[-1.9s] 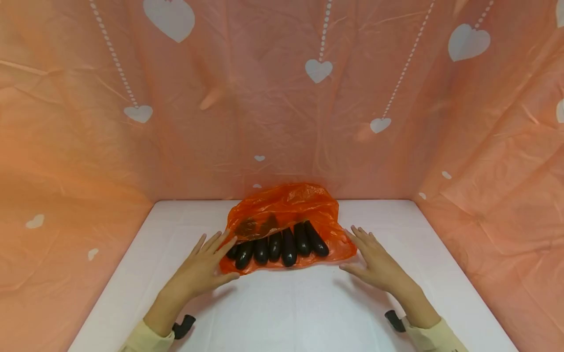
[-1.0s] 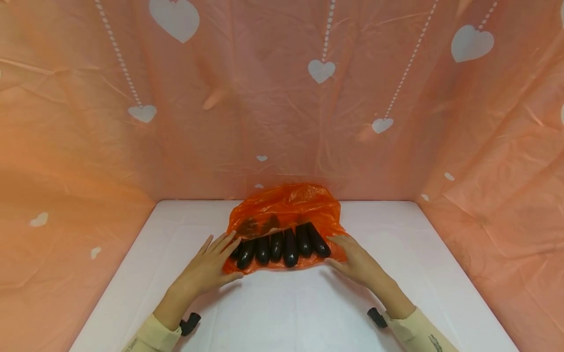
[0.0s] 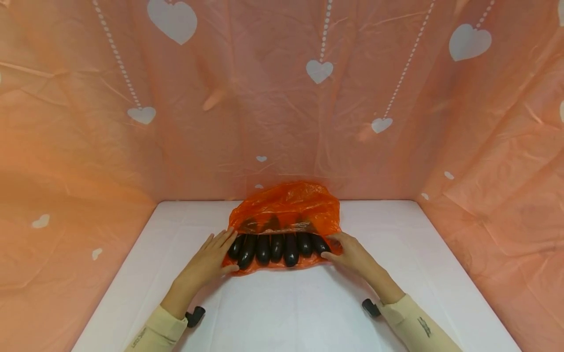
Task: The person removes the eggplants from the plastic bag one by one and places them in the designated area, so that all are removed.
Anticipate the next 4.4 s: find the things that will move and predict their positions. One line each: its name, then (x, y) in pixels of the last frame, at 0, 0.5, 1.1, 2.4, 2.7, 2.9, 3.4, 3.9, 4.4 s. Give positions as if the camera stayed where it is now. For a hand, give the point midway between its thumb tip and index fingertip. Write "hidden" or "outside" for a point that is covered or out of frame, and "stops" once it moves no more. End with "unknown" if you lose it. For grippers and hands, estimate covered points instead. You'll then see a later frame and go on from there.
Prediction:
dark purple eggplant: (318, 242) (318, 243) (318, 243) (324, 245) (327, 247) (329, 248) (335, 253) (342, 248) (353, 240)
right hand: (321, 247) (319, 250) (319, 252) (325, 254) (330, 255) (332, 259) (340, 265) (347, 261) (356, 254)

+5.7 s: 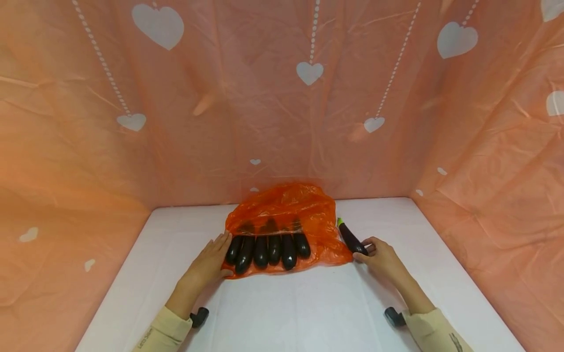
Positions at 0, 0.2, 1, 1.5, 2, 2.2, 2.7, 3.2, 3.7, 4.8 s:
right hand: (355, 252) (355, 253) (355, 248) (343, 247) (320, 250) (314, 251) (304, 250) (302, 251) (302, 253) (317, 255)

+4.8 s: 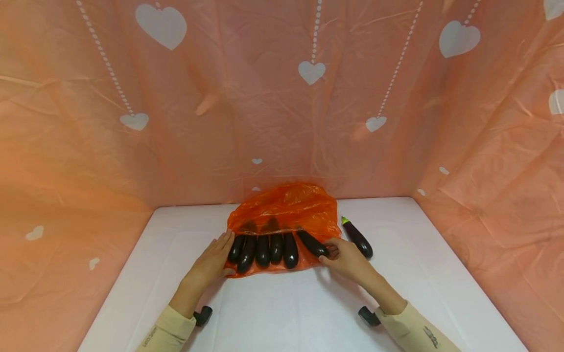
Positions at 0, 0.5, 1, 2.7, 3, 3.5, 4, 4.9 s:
dark purple eggplant: (313, 243) (320, 247) (326, 250) (362, 231) (367, 230) (370, 231) (369, 236) (367, 236)
right hand: (319, 254) (327, 258) (334, 262) (369, 245) (373, 243) (375, 243) (375, 246) (373, 249)

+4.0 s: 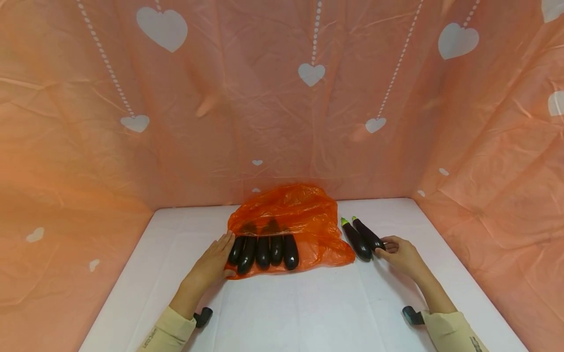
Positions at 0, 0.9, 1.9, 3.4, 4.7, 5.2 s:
right hand: (375, 247) (373, 250) (364, 244) (306, 256) (287, 261) (294, 261)

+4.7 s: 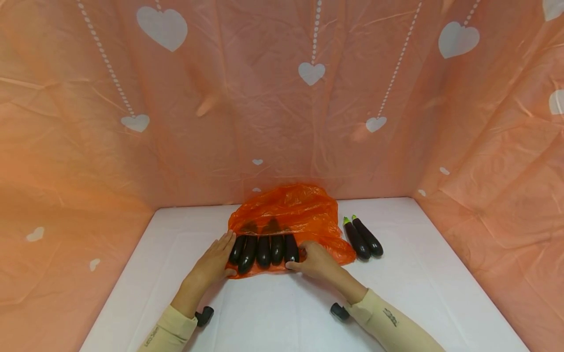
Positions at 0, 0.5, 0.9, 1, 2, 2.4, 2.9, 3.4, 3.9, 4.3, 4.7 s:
dark purple eggplant: (292, 249) (295, 249) (300, 247) (301, 247) (320, 247) (332, 242) (343, 239) (358, 231) (373, 226) (378, 228) (379, 231)
right hand: (288, 261) (294, 261) (302, 256) (304, 256) (326, 257) (338, 252) (350, 251) (364, 243) (379, 237) (384, 238) (386, 240)

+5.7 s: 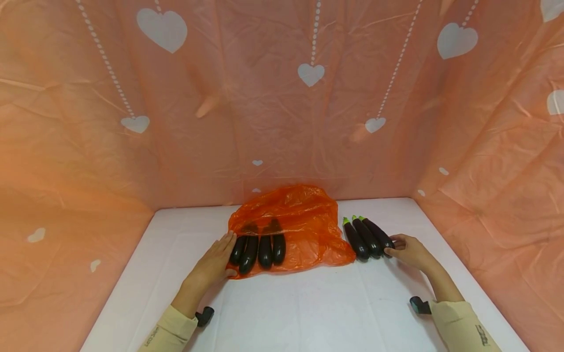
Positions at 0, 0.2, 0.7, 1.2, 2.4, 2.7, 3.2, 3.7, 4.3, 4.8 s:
dark purple eggplant: (279, 247) (279, 247) (279, 247) (279, 247) (279, 247) (279, 247) (279, 247) (279, 246) (284, 246) (290, 244)
right hand: (386, 244) (386, 242) (370, 236) (342, 239) (293, 253) (284, 253) (279, 252) (276, 256) (283, 257) (293, 253)

